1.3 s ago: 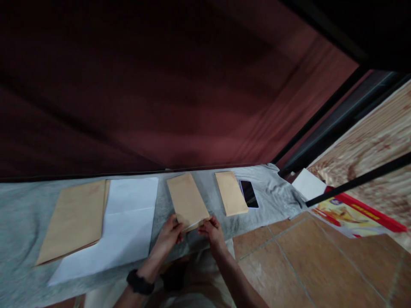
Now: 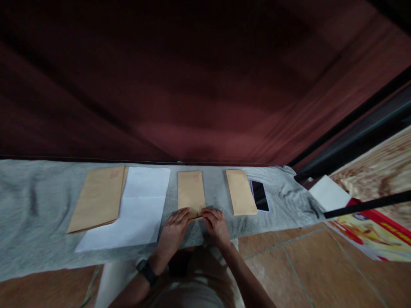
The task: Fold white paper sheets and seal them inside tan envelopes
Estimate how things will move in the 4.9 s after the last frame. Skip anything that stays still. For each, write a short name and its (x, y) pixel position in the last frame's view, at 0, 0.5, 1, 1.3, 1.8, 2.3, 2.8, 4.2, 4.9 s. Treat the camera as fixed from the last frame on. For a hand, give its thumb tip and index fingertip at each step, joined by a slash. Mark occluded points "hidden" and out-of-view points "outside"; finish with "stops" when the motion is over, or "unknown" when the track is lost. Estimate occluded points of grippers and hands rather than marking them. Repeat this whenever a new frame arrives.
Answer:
left hand: (188, 221)/(193, 215) (186, 220)/(192, 214) (197, 187)/(198, 177) (197, 183)/(201, 176) (201, 202)/(205, 191) (199, 219)/(201, 203) (195, 237)/(195, 216) (191, 234)/(195, 217) (195, 191)/(194, 179)
right hand: (205, 219)/(200, 216) (192, 232)/(189, 217) (193, 230)/(192, 215) (194, 229)/(191, 215) (195, 228)/(192, 216) (194, 230)/(191, 218) (198, 219)/(193, 208) (195, 234)/(193, 219) (192, 235)/(192, 221)

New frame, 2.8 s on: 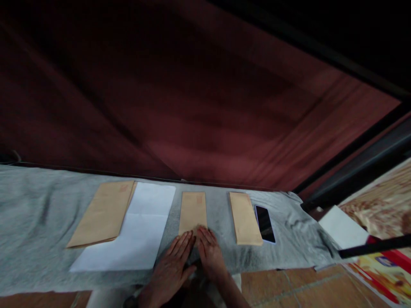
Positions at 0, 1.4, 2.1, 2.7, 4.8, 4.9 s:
left hand: (195, 267)/(197, 240) (190, 262)/(197, 241) (198, 212)/(198, 199) (199, 246)/(206, 233) (210, 243)/(212, 228) (210, 252)/(215, 236)
right hand: (199, 245)/(195, 231) (194, 263)/(194, 244) (192, 265)/(193, 246) (192, 264)/(191, 250) (200, 247)/(199, 259) (204, 252)/(199, 260)

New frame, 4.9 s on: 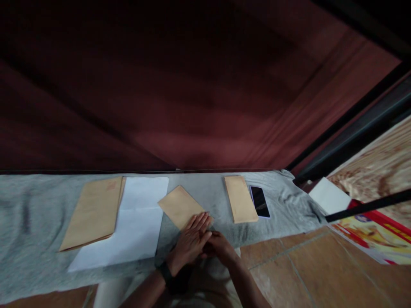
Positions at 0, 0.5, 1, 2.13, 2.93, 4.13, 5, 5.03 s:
tan envelope: (184, 210) (185, 211) (186, 209) (196, 202) (195, 205) stops
left hand: (209, 234)/(213, 219) (205, 248)/(211, 231) (197, 247)/(199, 229) (197, 230)/(191, 234) (205, 242)/(202, 223) (199, 233)/(200, 214) (191, 239)/(188, 221) (191, 239)/(188, 221)

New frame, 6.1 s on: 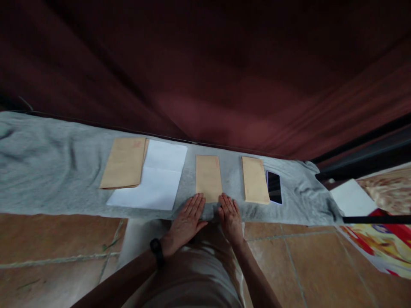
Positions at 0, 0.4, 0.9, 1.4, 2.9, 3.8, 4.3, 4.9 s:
left hand: (206, 221)/(206, 201) (207, 222)/(208, 202) (208, 223)/(208, 202) (208, 218)/(208, 201) (202, 197)/(198, 194) (205, 220)/(204, 200) (203, 218)/(199, 199) (200, 216)/(209, 200)
right hand: (221, 210)/(219, 197) (214, 212)/(213, 199) (222, 211)/(222, 198) (222, 198)/(222, 196) (206, 212)/(204, 198) (211, 214)/(208, 200) (216, 214)/(216, 200) (203, 215)/(201, 200)

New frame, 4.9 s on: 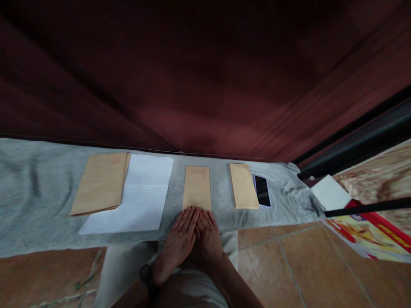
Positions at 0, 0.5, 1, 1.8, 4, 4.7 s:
tan envelope: (197, 190) (197, 189) (197, 191) (197, 189) (218, 191) (246, 185)
left hand: (191, 231)/(200, 213) (196, 229)/(196, 210) (194, 229)/(190, 210) (195, 220)/(198, 203) (211, 207)/(207, 207) (240, 195)/(234, 192)
right hand: (194, 230)/(191, 214) (204, 224)/(202, 211) (209, 225)/(208, 210) (202, 224)/(199, 209) (225, 209)/(222, 214) (245, 200)/(244, 207)

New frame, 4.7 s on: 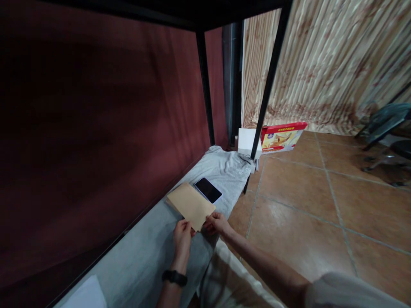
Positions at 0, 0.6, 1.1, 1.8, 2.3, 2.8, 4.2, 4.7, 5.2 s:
white paper sheet: (87, 298) (87, 298) (87, 298) outside outside outside (156, 280) (153, 278) (153, 279)
left hand: (193, 220)/(190, 222) (195, 220)/(192, 222) (190, 240)/(187, 242) outside outside outside outside (149, 307)/(141, 289) (151, 299)/(134, 290)
right hand: (203, 216)/(207, 222) (206, 214)/(208, 220) (203, 217)/(209, 225) outside outside unknown

